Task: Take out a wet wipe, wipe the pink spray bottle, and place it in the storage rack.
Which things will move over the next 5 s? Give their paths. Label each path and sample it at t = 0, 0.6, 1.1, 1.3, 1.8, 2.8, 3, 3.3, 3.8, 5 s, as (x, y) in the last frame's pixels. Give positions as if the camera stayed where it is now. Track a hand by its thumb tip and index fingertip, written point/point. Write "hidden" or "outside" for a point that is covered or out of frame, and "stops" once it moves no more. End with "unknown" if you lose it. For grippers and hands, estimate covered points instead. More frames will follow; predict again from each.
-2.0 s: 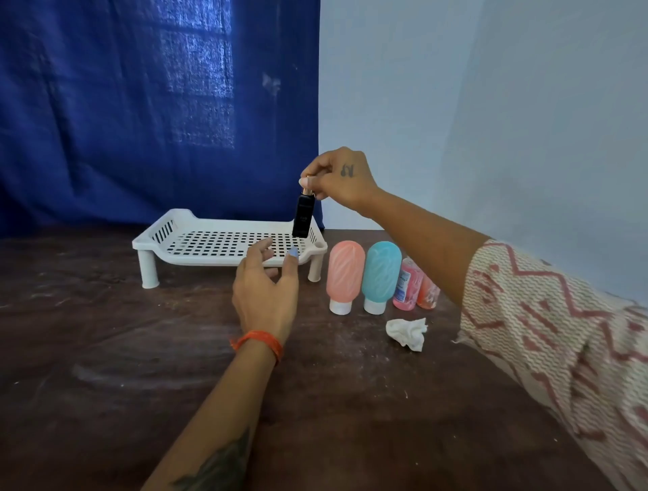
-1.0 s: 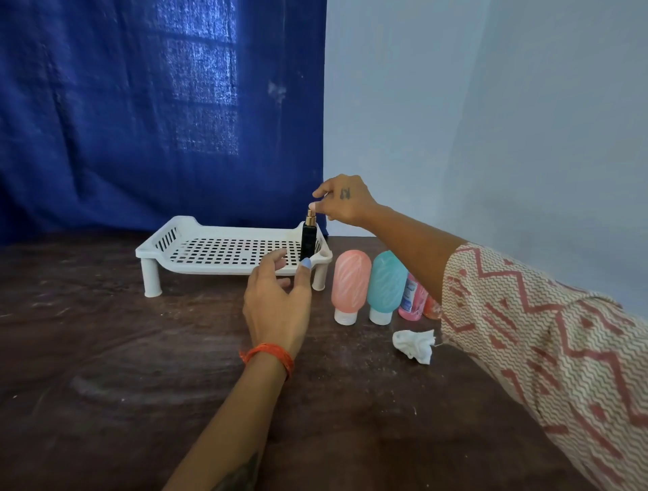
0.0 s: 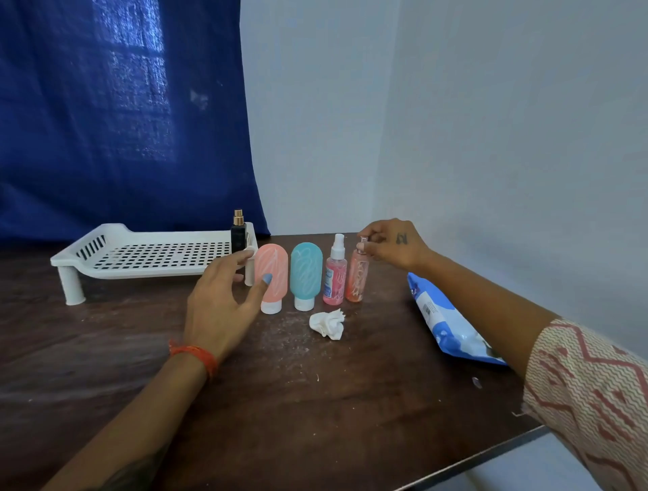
coral-pink spray bottle with silver nozzle: (357, 273) (348, 273) (286, 320) (283, 320) (283, 316) (275, 313) (278, 313) (274, 314) (272, 315) (268, 317)
crumpled white wet wipe: (327, 324) (327, 324) (327, 324) (327, 324) (325, 323) (300, 297) (303, 294) (297, 306) (298, 305) (292, 305)
left hand: (267, 276)/(251, 247) (276, 275)/(260, 246) (283, 268)/(281, 243) (289, 271)/(289, 255) (290, 279)/(284, 261) (270, 269)/(282, 251) (274, 270)/(285, 252) (270, 271)/(281, 257) (270, 275)/(284, 261) (266, 276)/(277, 259)
right hand: (358, 247)/(359, 242) (354, 235)/(349, 224) (285, 280)/(285, 262) (283, 280)/(291, 263) (315, 326)/(315, 304) (291, 298)/(288, 283) (293, 296)/(292, 275) (284, 305)/(285, 290) (286, 302)/(283, 292) (287, 297)/(279, 288)

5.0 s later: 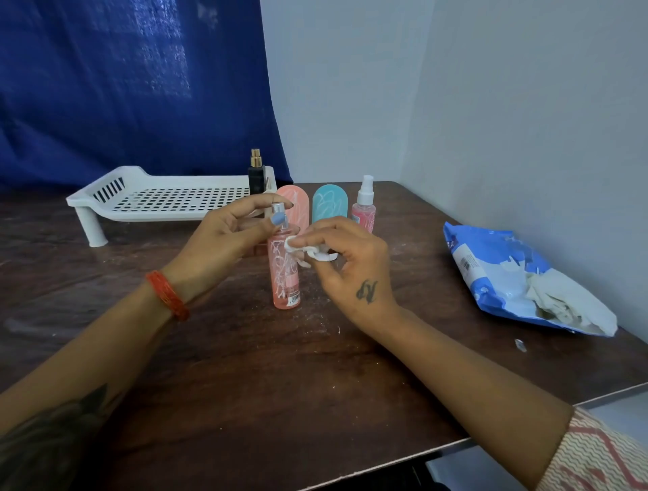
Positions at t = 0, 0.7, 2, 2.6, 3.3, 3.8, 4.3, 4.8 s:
right hand: (306, 243)/(297, 233) (309, 243)/(302, 234) (296, 253)/(297, 242) (296, 241)/(297, 229) (296, 253)/(295, 239) (294, 242)/(292, 230) (298, 240)/(290, 234) (300, 241)/(292, 234)

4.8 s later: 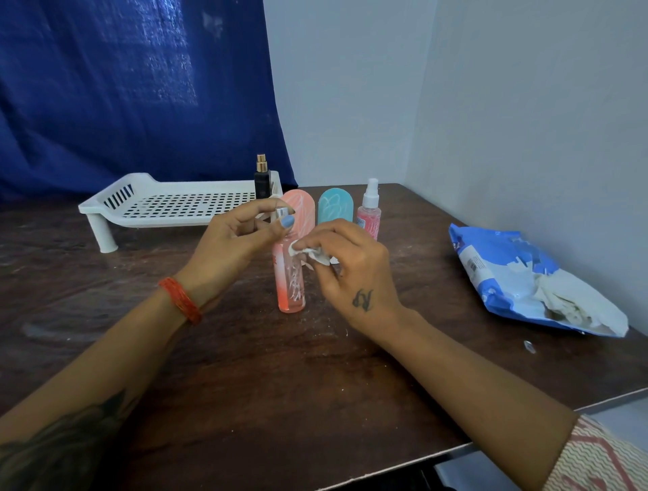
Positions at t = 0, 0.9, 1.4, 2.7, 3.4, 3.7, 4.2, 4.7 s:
crumpled white wet wipe: (314, 256) (310, 262) (308, 258) (310, 265) (296, 286) (297, 279) (291, 286) (306, 307)
right hand: (307, 244)/(299, 238) (306, 251)/(295, 246) (310, 251)/(302, 243) (307, 257)/(297, 253) (298, 279)/(287, 275) (296, 271)/(288, 266) (291, 281)/(283, 273) (307, 302)/(294, 300)

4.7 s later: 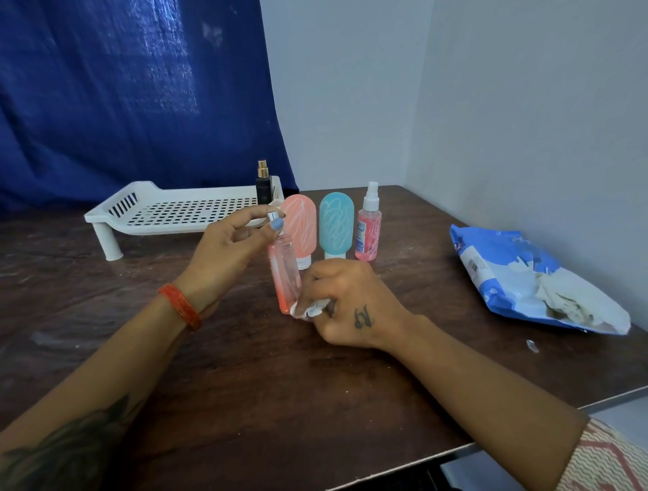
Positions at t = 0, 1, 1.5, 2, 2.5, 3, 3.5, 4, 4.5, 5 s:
crumpled white wet wipe: (309, 311) (296, 253) (295, 310) (277, 267) (305, 255) (297, 243) (293, 243) (309, 252) (295, 243) (290, 242)
left hand: (284, 223)/(289, 207) (286, 224)/(291, 208) (285, 225)/(290, 209) (285, 226)/(291, 212) (288, 228)/(292, 211) (291, 230)/(296, 215) (290, 231)/(293, 215) (291, 234)/(300, 212) (286, 231)/(298, 211) (284, 232)/(296, 208)
right hand: (311, 305)/(298, 304) (305, 254)/(301, 234) (303, 306)/(293, 301) (290, 276)/(283, 258) (315, 257)/(309, 255) (309, 250)/(302, 238) (303, 257)/(298, 237) (314, 248)/(308, 234) (306, 251)/(301, 237) (308, 249)/(297, 233)

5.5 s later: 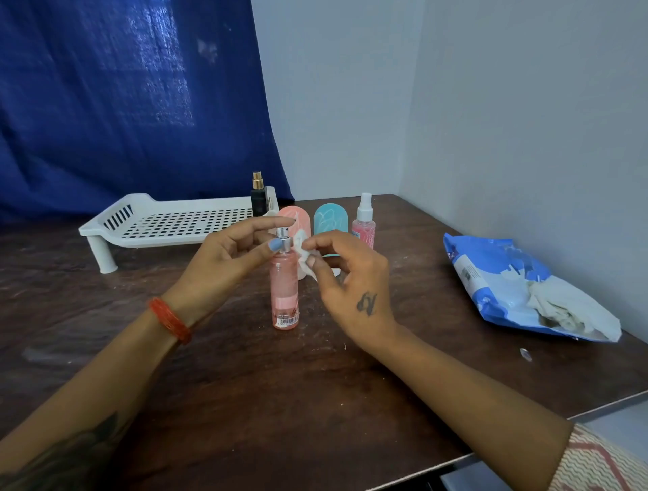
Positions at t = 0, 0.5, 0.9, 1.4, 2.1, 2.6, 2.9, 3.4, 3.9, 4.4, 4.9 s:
crumpled white wet wipe: (303, 257) (299, 259) (283, 260) (283, 323) (296, 321) (295, 271) (296, 312) (287, 256) (292, 254) (289, 253) (304, 265)
left hand: (281, 244)/(293, 220) (282, 246)/(291, 222) (280, 245)/(289, 221) (276, 243)/(283, 219) (276, 242)/(283, 218) (277, 242)/(287, 218) (277, 241)/(291, 220) (297, 284)/(296, 221) (297, 284)/(296, 221) (293, 282)/(293, 220) (283, 283)/(292, 218)
right hand: (311, 252)/(306, 239) (306, 261)/(302, 254) (292, 272)/(287, 256) (301, 322)/(286, 324) (303, 315)/(291, 313) (303, 272)/(296, 262) (308, 305)/(293, 307) (303, 265)/(296, 253) (303, 265)/(297, 250) (305, 264)/(294, 252) (312, 261)/(302, 246)

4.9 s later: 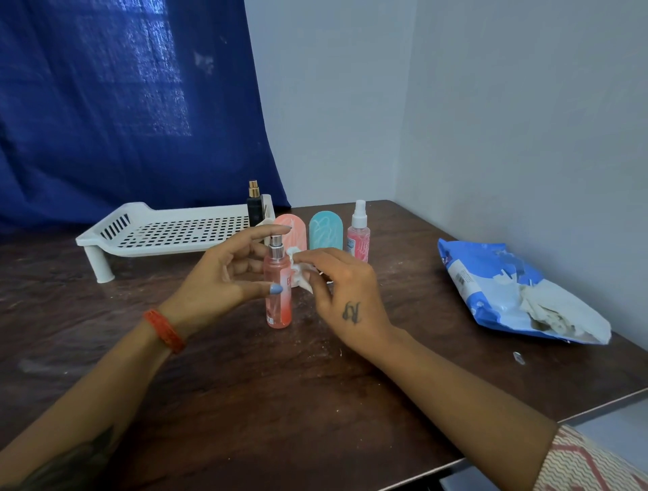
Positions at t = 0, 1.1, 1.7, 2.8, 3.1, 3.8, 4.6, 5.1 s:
coral-pink spray bottle with silver nozzle: (277, 283) (281, 285) (281, 283) (277, 282) (280, 283) (280, 284) (288, 286) (288, 293)
crumpled white wet wipe: (300, 272) (282, 263) (298, 254) (284, 309) (297, 267) (283, 252) (298, 253) (282, 244)
left hand: (280, 290)/(288, 226) (285, 290)/(291, 228) (288, 291)/(291, 228) (277, 272)/(286, 223) (287, 270)/(288, 226) (290, 290)/(290, 221) (292, 293)/(292, 212) (302, 293)/(296, 211)
right hand: (308, 268)/(297, 253) (300, 271)/(284, 258) (315, 258)/(302, 246) (299, 308)/(287, 309) (306, 272)/(299, 265) (303, 266)/(292, 246) (309, 255)/(303, 247) (291, 274)/(285, 248)

